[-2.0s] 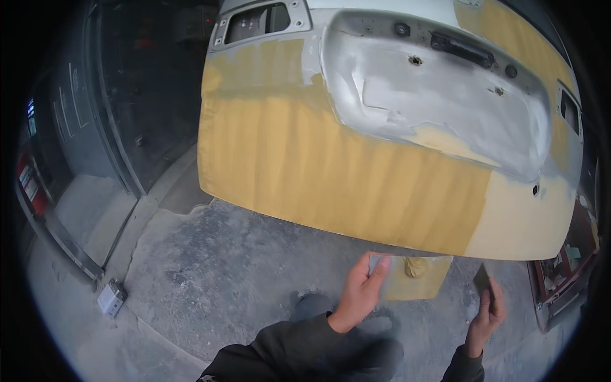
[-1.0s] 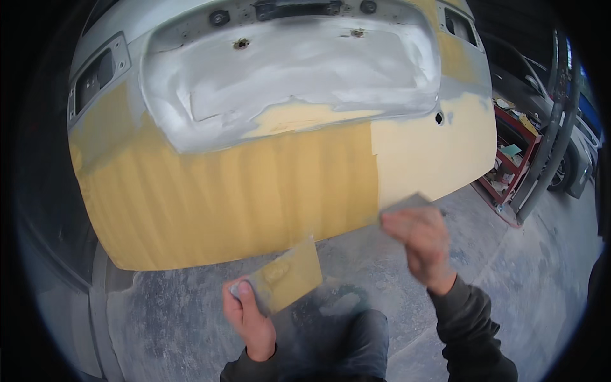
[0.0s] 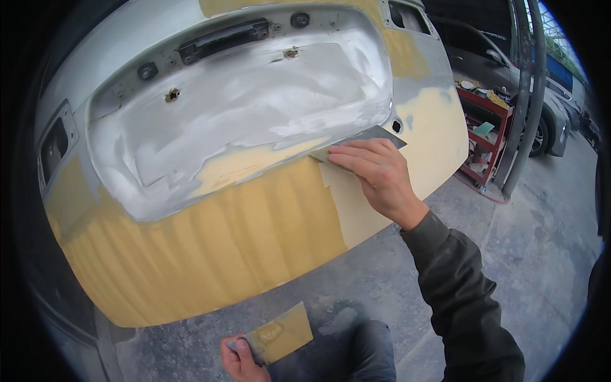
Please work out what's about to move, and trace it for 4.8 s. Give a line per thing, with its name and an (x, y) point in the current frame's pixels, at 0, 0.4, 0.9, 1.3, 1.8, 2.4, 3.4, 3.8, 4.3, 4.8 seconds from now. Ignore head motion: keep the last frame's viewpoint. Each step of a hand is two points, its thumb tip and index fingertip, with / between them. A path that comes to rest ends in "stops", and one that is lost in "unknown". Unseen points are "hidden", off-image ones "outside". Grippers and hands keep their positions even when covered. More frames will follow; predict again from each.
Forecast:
metal palette blade with yellow filler: (275, 336) (279, 333) (272, 331) (282, 329) (281, 329) (280, 334) (267, 332) (274, 325) (281, 324) (286, 323)
gray metal filler spreader: (361, 144) (359, 160) (356, 150) (358, 178) (364, 223) (369, 250) (379, 139) (380, 144) (384, 180) (388, 218)
left hand: (238, 340)/(249, 343) (242, 336)/(253, 341) (234, 331)/(245, 336) (240, 329)/(248, 333) (240, 328)/(249, 333) (236, 334)/(243, 336) (226, 333)/(239, 339) (234, 324)/(247, 333) (242, 321)/(254, 332) (248, 320)/(258, 329)
right hand: (355, 168)/(335, 157) (354, 182)/(335, 174) (353, 170)/(333, 161) (358, 204)/(338, 195) (356, 247)/(344, 239) (358, 275)/(348, 265) (373, 158)/(357, 147) (377, 166)/(358, 155) (384, 203)/(366, 194) (383, 242)/(369, 233)

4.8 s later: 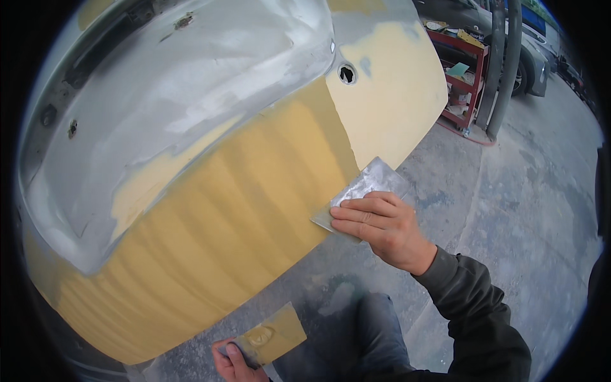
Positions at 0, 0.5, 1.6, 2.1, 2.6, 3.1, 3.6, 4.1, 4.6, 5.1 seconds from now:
metal palette blade with yellow filler: (267, 337) (267, 352) (265, 350) (280, 336) (284, 332) (283, 343) (317, 345) (264, 355) (260, 358) (261, 362)
gray metal filler spreader: (360, 197) (359, 221) (359, 67) (361, 104) (380, 161) (385, 190) (364, 316) (407, 156) (392, 207) (347, 236)
left hand: (225, 345)/(241, 348) (223, 363)/(235, 363) (224, 361)/(233, 358) (239, 343)/(247, 338) (239, 339)/(246, 339) (237, 352)/(244, 351) (274, 347)/(276, 346) (214, 366)/(225, 364) (214, 369)/(225, 367) (217, 371)/(227, 369)
right hand: (359, 227)/(337, 221) (362, 243)/(344, 240) (348, 86)/(325, 78) (362, 129)/(336, 124) (380, 194)/(362, 187) (380, 224)/(369, 215) (371, 329)/(352, 325) (400, 173)/(392, 157) (396, 206)/(392, 199) (363, 217)/(346, 215)

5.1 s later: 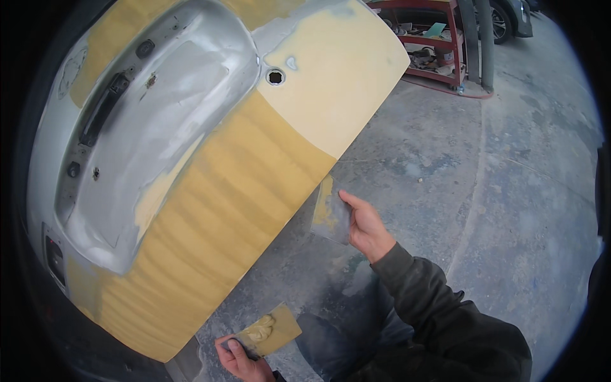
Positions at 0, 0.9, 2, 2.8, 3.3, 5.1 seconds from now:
metal palette blade with yellow filler: (264, 332) (281, 328) (249, 323) (201, 296) (209, 328) (222, 330)
gray metal filler spreader: (331, 211) (321, 268) (259, 111) (220, 290) (133, 189) (145, 182)
left hand: (224, 340)/(235, 341) (240, 331)/(248, 332) (218, 328)/(225, 324) (185, 320)/(191, 310) (190, 342)/(198, 337) (200, 338)/(210, 339)
right hand: (342, 191)/(328, 193) (329, 264)/(316, 258) (264, 133)/(238, 130) (244, 324)/(220, 324) (146, 202)/(128, 207) (159, 192)/(140, 198)

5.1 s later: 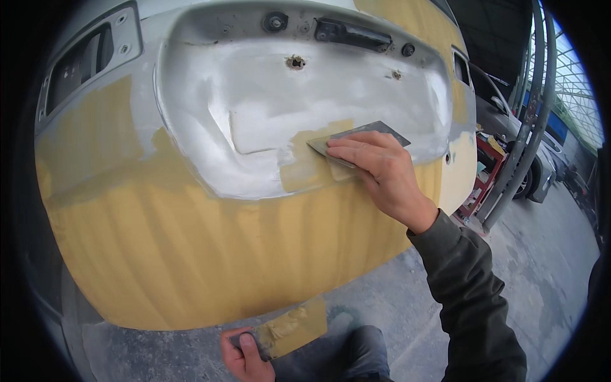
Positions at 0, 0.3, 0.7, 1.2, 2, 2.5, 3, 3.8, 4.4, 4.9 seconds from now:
metal palette blade with yellow filler: (286, 330) (291, 328) (292, 333) (290, 334) (294, 335) (290, 336) (291, 332) (306, 333) (300, 323) (284, 331)
gray metal filler spreader: (360, 141) (362, 161) (377, 148) (372, 137) (374, 183) (385, 132) (380, 132) (388, 171) (384, 289) (398, 122)
left hand: (241, 332)/(250, 336) (247, 331)/(255, 333) (246, 335)/(256, 341) (243, 339)/(251, 338) (250, 335)/(260, 338) (247, 341)/(256, 343) (250, 337)/(255, 335) (262, 337)/(271, 338) (247, 331)/(252, 323) (230, 338)/(240, 331)
right hand: (356, 161)/(334, 146) (359, 182)/(335, 171) (370, 170)/(348, 155) (366, 148)/(348, 138) (371, 200)/(352, 191) (375, 144)/(360, 133) (375, 152)/(357, 138) (385, 193)/(366, 181) (404, 279)/(387, 277) (386, 136)/(375, 126)

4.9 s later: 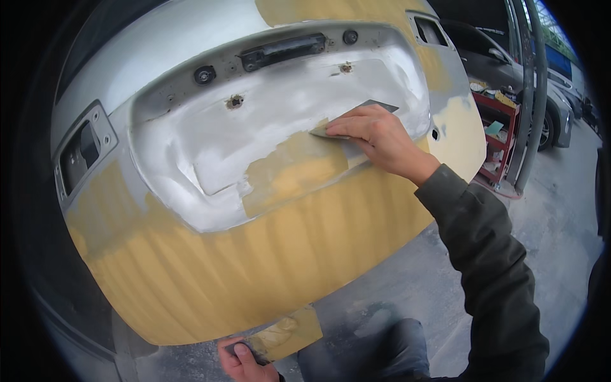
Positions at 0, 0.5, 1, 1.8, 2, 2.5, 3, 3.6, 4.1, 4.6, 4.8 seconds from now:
metal palette blade with yellow filler: (281, 336) (292, 332) (306, 305) (270, 320) (269, 320) (278, 320) (283, 325) (290, 319) (297, 322) (341, 316) (355, 310)
gray metal filler spreader: (354, 117) (368, 160) (373, 262) (373, 125) (375, 142) (369, 132) (386, 134) (392, 136) (410, 125) (400, 277) (397, 274)
left hand: (230, 342)/(244, 338) (245, 338)/(260, 333) (261, 317)/(270, 311) (222, 337)/(232, 327) (224, 336)/(234, 328) (230, 335)/(239, 324) (232, 338)/(244, 331) (245, 330)/(257, 329) (253, 333)/(267, 332) (309, 311)/(308, 310) (312, 308)/(313, 306)
right hand: (346, 136)/(330, 130) (364, 181)/(346, 177) (377, 291)/(356, 293) (372, 143)/(349, 134) (372, 157)/(351, 152) (362, 146)/(349, 143) (387, 148)/(373, 142) (389, 154)/(372, 150) (418, 139)/(404, 129) (422, 294)/(396, 290) (420, 284)/(394, 276)

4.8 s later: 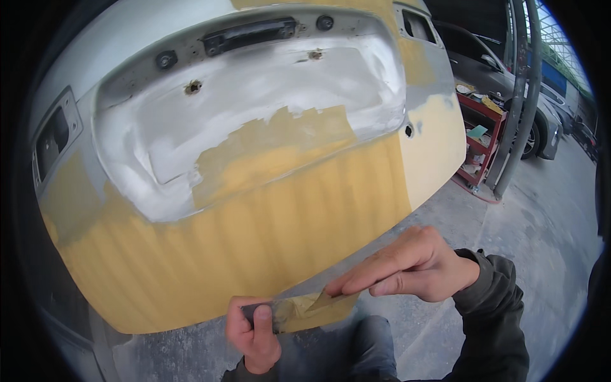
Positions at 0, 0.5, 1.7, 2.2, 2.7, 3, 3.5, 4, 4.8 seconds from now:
metal palette blade with yellow filler: (305, 312) (256, 320) (262, 331) (246, 339) (254, 338) (279, 324) (307, 325) (328, 330) (328, 349)
gray metal filler spreader: (342, 284) (377, 100) (383, 130) (339, 106) (340, 117) (369, 278) (347, 322) (346, 318) (360, 326)
left hand: (259, 307)/(262, 304) (194, 326)/(208, 327) (209, 332)/(220, 327) (198, 342)/(212, 343) (208, 342)/(216, 339) (238, 333)/(242, 328) (270, 336)/(281, 326) (311, 335)/(320, 323) (292, 341)/(299, 339)
right hand: (369, 296)/(337, 287) (380, 117)/(365, 107) (379, 147)/(365, 140) (329, 119)/(316, 113) (342, 126)/(327, 118) (369, 265)/(368, 260) (339, 307)/(345, 310) (358, 302)/(358, 310) (363, 332)/(350, 327)

